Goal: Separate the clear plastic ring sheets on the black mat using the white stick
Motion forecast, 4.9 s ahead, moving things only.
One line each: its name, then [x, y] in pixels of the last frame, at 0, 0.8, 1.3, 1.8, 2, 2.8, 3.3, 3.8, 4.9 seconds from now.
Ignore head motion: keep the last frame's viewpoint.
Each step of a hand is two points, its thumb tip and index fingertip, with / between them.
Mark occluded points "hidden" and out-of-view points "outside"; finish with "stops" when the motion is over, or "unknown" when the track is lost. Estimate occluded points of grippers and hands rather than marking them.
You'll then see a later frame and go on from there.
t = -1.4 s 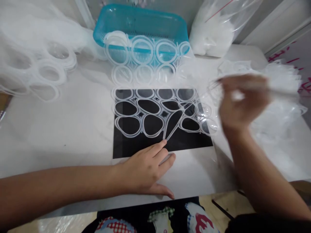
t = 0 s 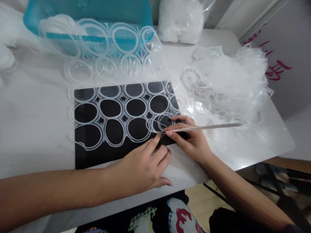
white stick tool: [204, 127] [232, 130] [227, 127] [204, 157] [228, 136] [266, 151] [231, 147] [200, 145] [195, 152]
clear plastic ring sheet: [119, 87] [120, 86] [118, 86] [117, 87] [121, 90] [111, 88] [107, 84] [120, 95] [116, 93]
bunch of separated clear rings: [163, 123] [183, 118] hidden hidden hidden [231, 149] [216, 150] hidden [180, 137]
left hand: [173, 186]/[168, 152] [186, 181]/[177, 151] [192, 173]/[184, 145] [194, 174]/[187, 141] [191, 177]/[185, 143] [184, 83]/[183, 84] [208, 129]/[200, 133] [137, 136]/[136, 141] [168, 120]/[163, 125]
right hand: [168, 132]/[164, 132] [194, 125]/[188, 125] [192, 127]/[187, 127] [186, 136]/[178, 132] [202, 118]/[195, 118] [256, 144]/[241, 138] [243, 145]/[230, 142] [172, 144]/[166, 147] [168, 147]/[160, 144]

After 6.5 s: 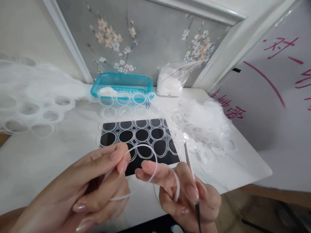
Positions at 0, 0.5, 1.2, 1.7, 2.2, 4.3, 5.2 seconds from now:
white stick tool: [191, 178] [196, 186] [199, 187] [196, 189] hidden hidden hidden
bunch of separated clear rings: [158, 178] [159, 186] [162, 188] [159, 189] [146, 155] [123, 128] [91, 164]
right hand: [200, 185]/[193, 201] [207, 192]/[200, 207] [212, 189]/[207, 215] [213, 194]/[205, 209] unknown

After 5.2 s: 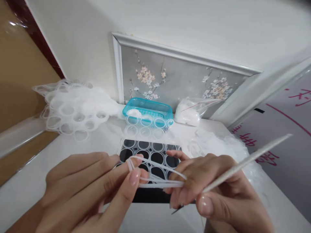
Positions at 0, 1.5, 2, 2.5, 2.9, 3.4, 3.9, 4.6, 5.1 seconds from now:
white stick tool: [236, 169] [225, 170] [218, 167] [198, 159] [212, 161] [213, 166] [213, 164] [212, 161] [212, 160]
bunch of separated clear rings: [155, 175] [149, 185] [150, 184] [155, 166] [156, 155] [156, 158] [156, 162] stops
left hand: [125, 176]/[135, 186] [132, 209]/[144, 186] [134, 190]/[146, 194] [146, 161]/[147, 173] [153, 164]/[150, 163] [152, 165]/[146, 180] [149, 158]/[145, 176] [150, 157]/[143, 176] [149, 157]/[143, 178]
right hand: [198, 213]/[188, 203] [191, 216]/[177, 209] [191, 211]/[178, 207] [200, 176]/[192, 178] [228, 164]/[218, 174] [233, 166]/[222, 174] [229, 167]/[220, 173] [228, 163]/[216, 171] [228, 161]/[214, 169]

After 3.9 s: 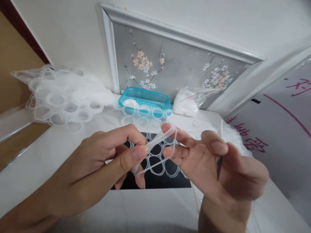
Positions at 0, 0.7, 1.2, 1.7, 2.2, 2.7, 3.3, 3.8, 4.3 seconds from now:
white stick tool: [221, 149] [220, 145] [220, 144] [219, 145] [219, 147] [220, 146] [217, 145] [213, 144] [169, 158]
bunch of separated clear rings: [155, 149] [156, 148] [156, 148] [158, 149] [163, 144] [157, 144] [155, 148] [156, 145] [126, 110]
left hand: [148, 146]/[143, 165] [149, 145]/[141, 164] [147, 144]/[141, 166] [145, 145]/[139, 168] [154, 153]/[152, 167] [151, 148]/[145, 175] [146, 149]/[148, 175] [146, 146]/[149, 152] [132, 117]/[130, 106]
right hand: [240, 150]/[230, 157] [238, 147]/[225, 155] [238, 145]/[222, 154] [237, 146]/[225, 153] [234, 145]/[226, 153] [236, 145]/[226, 154] [227, 144]/[218, 150] [198, 159]/[188, 164] [150, 184]/[144, 175]

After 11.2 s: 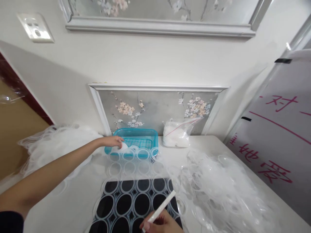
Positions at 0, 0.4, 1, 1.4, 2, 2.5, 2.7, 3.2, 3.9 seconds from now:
white stick tool: hidden [160, 211] [159, 210] [160, 209] [158, 225] [121, 201] [122, 201] [122, 215] [144, 207]
clear plastic ring sheet: [135, 185] [135, 185] [135, 185] [135, 185] [135, 185] [135, 185] [134, 195] stops

